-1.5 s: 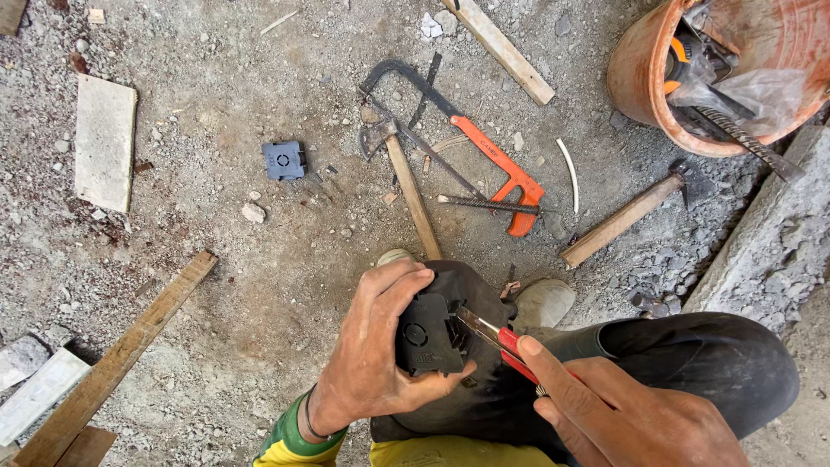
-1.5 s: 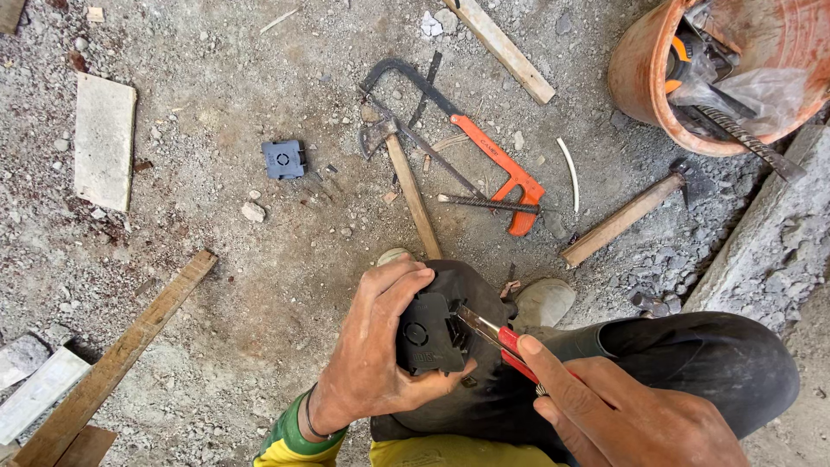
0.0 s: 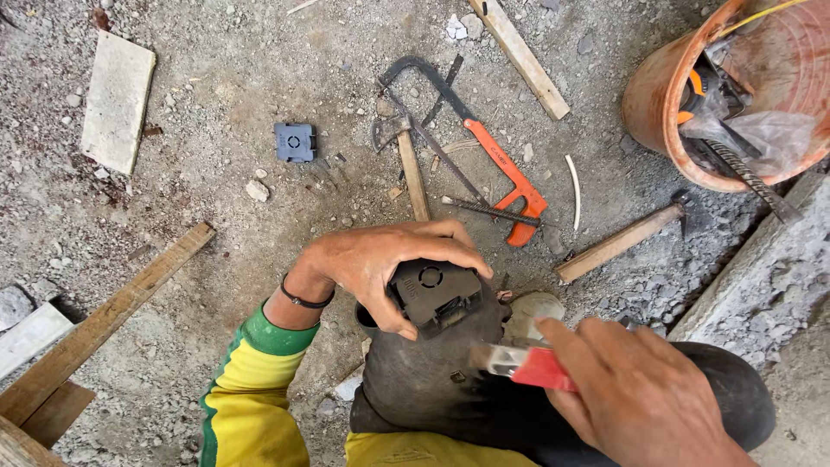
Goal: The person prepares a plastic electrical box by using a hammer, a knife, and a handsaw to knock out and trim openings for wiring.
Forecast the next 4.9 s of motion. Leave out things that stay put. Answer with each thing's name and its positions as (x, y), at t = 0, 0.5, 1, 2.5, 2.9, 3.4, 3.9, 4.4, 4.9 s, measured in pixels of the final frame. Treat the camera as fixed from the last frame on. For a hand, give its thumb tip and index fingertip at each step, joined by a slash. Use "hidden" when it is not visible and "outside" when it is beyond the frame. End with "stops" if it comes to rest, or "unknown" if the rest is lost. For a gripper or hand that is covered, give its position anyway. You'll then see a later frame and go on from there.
black plastic electrical box: (436, 293) (463, 291) (462, 294) (514, 234) (451, 245) (446, 251) stops
red utility knife: (534, 367) (501, 376) (489, 367) (612, 268) (578, 326) (503, 241) (515, 301) (495, 276) (490, 272)
left hand: (407, 338)/(483, 275) (451, 347)/(499, 256) (449, 344)/(501, 261) (479, 194)/(539, 193) (448, 218)/(468, 218) (455, 292)/(473, 209) (456, 274)/(470, 222) (476, 253)/(472, 219) (476, 249)/(472, 218)
right hand: (562, 393)/(552, 321) (483, 340)/(485, 308) (497, 340)/(484, 308) (568, 261)/(615, 224) (517, 348)/(548, 272) (478, 238)/(496, 238) (518, 339)/(525, 280) (500, 320)/(512, 268) (493, 320)/(509, 268)

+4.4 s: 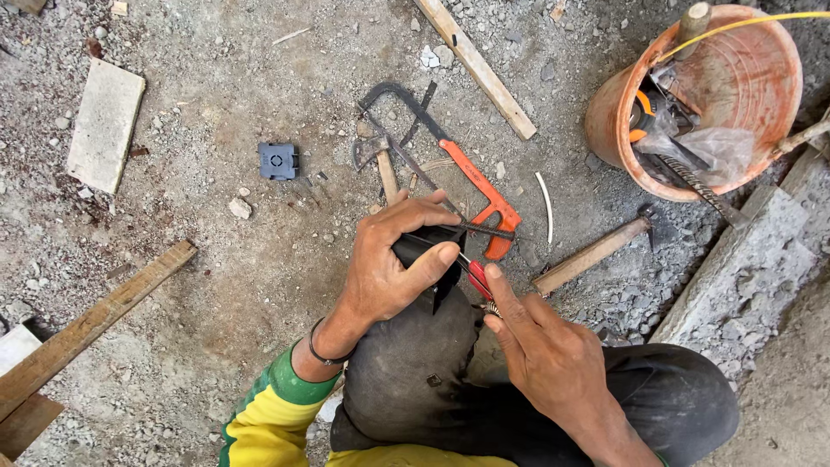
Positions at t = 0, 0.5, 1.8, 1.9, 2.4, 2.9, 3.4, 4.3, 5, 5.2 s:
black plastic electrical box: (432, 256) (434, 257) (438, 259) (438, 262) (443, 264) (479, 277) (490, 231) (498, 219) (486, 209) (484, 211)
red utility knife: (480, 280) (474, 275) (473, 279) (472, 273) (530, 298) (525, 248) (537, 228) (546, 222) (535, 226) (536, 230)
left hand: (457, 253)/(454, 225) (456, 249)/(453, 224) (462, 264)/(457, 229) (464, 263)/(455, 232) (441, 245)/(449, 225) (456, 252)/(484, 212) (476, 271)/(481, 255) (499, 240)/(483, 233) (483, 237)/(479, 227) (477, 244)/(476, 231)
right hand: (488, 324)/(494, 271) (481, 323)/(490, 269) (487, 327)/(478, 262) (495, 310)/(481, 259) (546, 329)/(519, 274) (499, 278)/(503, 254) (509, 249)/(503, 236) (509, 240)/(506, 219) (494, 246)/(498, 222) (493, 249)/(502, 223)

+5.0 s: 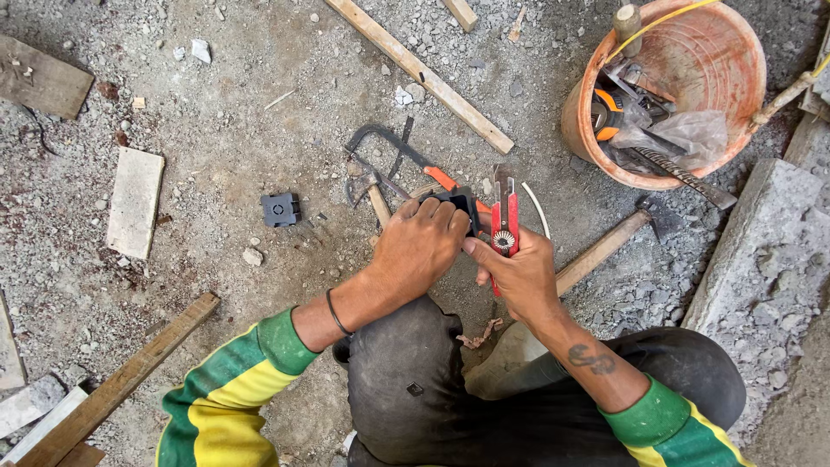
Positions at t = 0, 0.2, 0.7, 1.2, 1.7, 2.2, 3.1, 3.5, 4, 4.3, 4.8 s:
black plastic electrical box: (454, 211) (453, 214) (444, 241) (413, 268) (402, 266) (405, 261) (364, 202) (363, 224) (364, 238) (380, 248) (369, 248)
red utility knife: (504, 221) (506, 225) (504, 227) (550, 272) (474, 262) (483, 273) (559, 233) (560, 277) (563, 285) stops
left hand: (454, 238)/(449, 228) (450, 245)/(445, 232) (445, 260)/(447, 192) (424, 320)/(416, 229) (418, 320)/(416, 225) (418, 321)/(419, 220) (362, 232)/(341, 187) (368, 249)/(343, 200) (383, 253)/(328, 223) (395, 266)/(362, 237) (375, 258)/(336, 239)
right hand: (466, 245)/(471, 223) (466, 248)/(475, 223) (476, 258)/(476, 235) (523, 291)/(534, 254) (491, 301)/(469, 246) (509, 306)/(481, 257) (553, 256)/(566, 219) (557, 295)/(561, 264) (557, 300)/(565, 275) stops

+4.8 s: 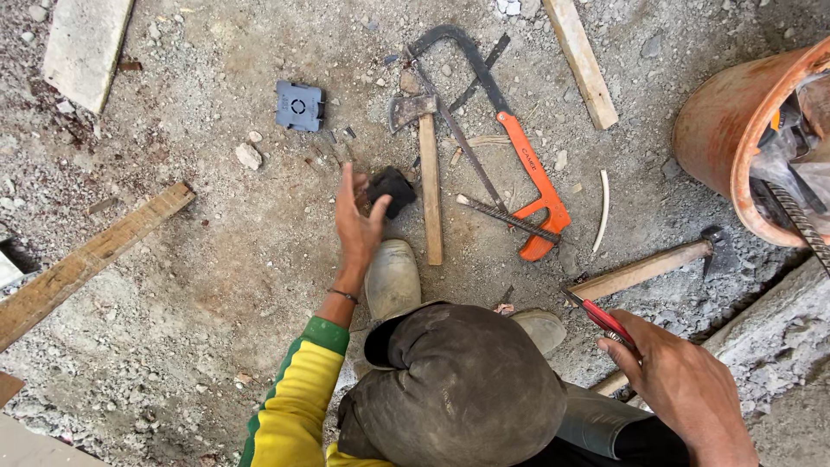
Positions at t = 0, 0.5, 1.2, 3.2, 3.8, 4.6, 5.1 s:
black plastic electrical box: (390, 193) (368, 190) (372, 191) (621, 301) (690, 382) (384, 179) (366, 177)
red utility knife: (606, 323) (598, 317) (500, 291) (540, 294) stops
orange-handled hacksaw: (502, 135) (502, 135) (502, 135) (502, 135) (502, 135) (521, 150) (534, 126)
left hand: (390, 203)/(351, 166) (303, 140)/(280, 117) (373, 201)/(361, 170) (602, 298)/(604, 289) (678, 365)/(650, 359) (378, 182)/(358, 171) (418, 211)/(411, 187)
right hand: (603, 345)/(617, 317) (606, 340)/(626, 314) (515, 307)/(516, 286) (638, 404)/(743, 438) (663, 422)/(751, 437) (553, 219)/(575, 205) (605, 208)/(617, 197)

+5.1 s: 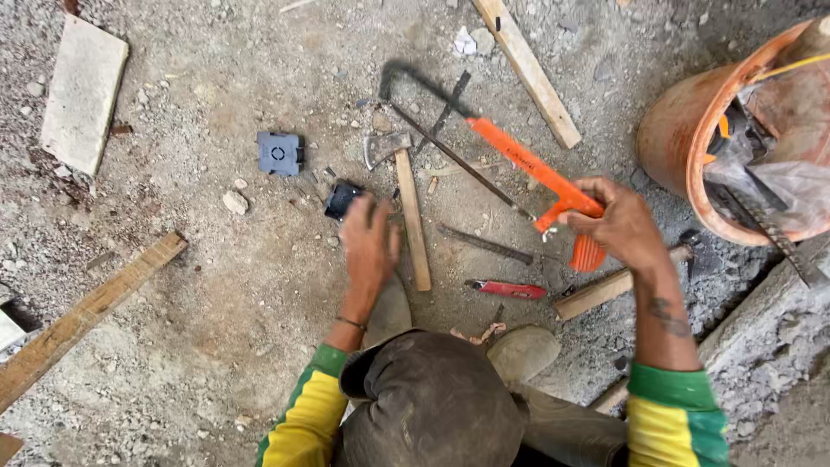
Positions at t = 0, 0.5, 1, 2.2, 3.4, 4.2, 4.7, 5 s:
black plastic electrical box: (344, 201) (357, 186) (379, 122) (397, 97) (400, 112) (389, 99) (387, 99) (389, 90)
orange-handled hacksaw: (490, 145) (520, 146) (497, 122) (422, 94) (412, 86) (408, 105) (389, 53) (400, 77)
left hand: (396, 229)/(386, 207) (366, 192)/(349, 162) (383, 119)/(374, 92) (381, 73)/(389, 98) (385, 75)/(388, 96) (370, 64)/(377, 92) stops
right hand: (563, 215)/(575, 203) (617, 215)/(608, 207) (538, 222)/(530, 220) (456, 204)/(455, 214) (451, 208)/(460, 221) (453, 217)/(454, 223) (436, 170)/(443, 184) (443, 189)/(444, 196)

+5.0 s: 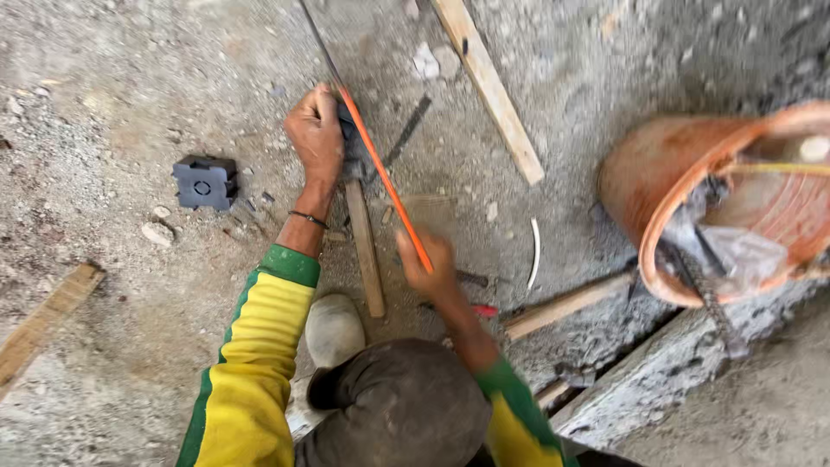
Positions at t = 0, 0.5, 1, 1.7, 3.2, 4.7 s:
black plastic electrical box: (345, 121) (344, 141) (346, 138) (349, 163) (366, 142) (362, 153)
orange-handled hacksaw: (355, 117) (346, 112) (380, 188) (489, 203) (396, 173) (380, 149)
left hand: (322, 96)/(328, 125) (323, 96)/(334, 124) (326, 95)/(338, 121) (365, 189)/(358, 185) (371, 143)/(346, 115) (352, 126)/(354, 145)
right hand: (404, 240)/(405, 243) (394, 237)/(401, 246) (426, 304)/(430, 302) (487, 347)/(485, 350) (425, 298)/(425, 289) (422, 282)/(422, 290)

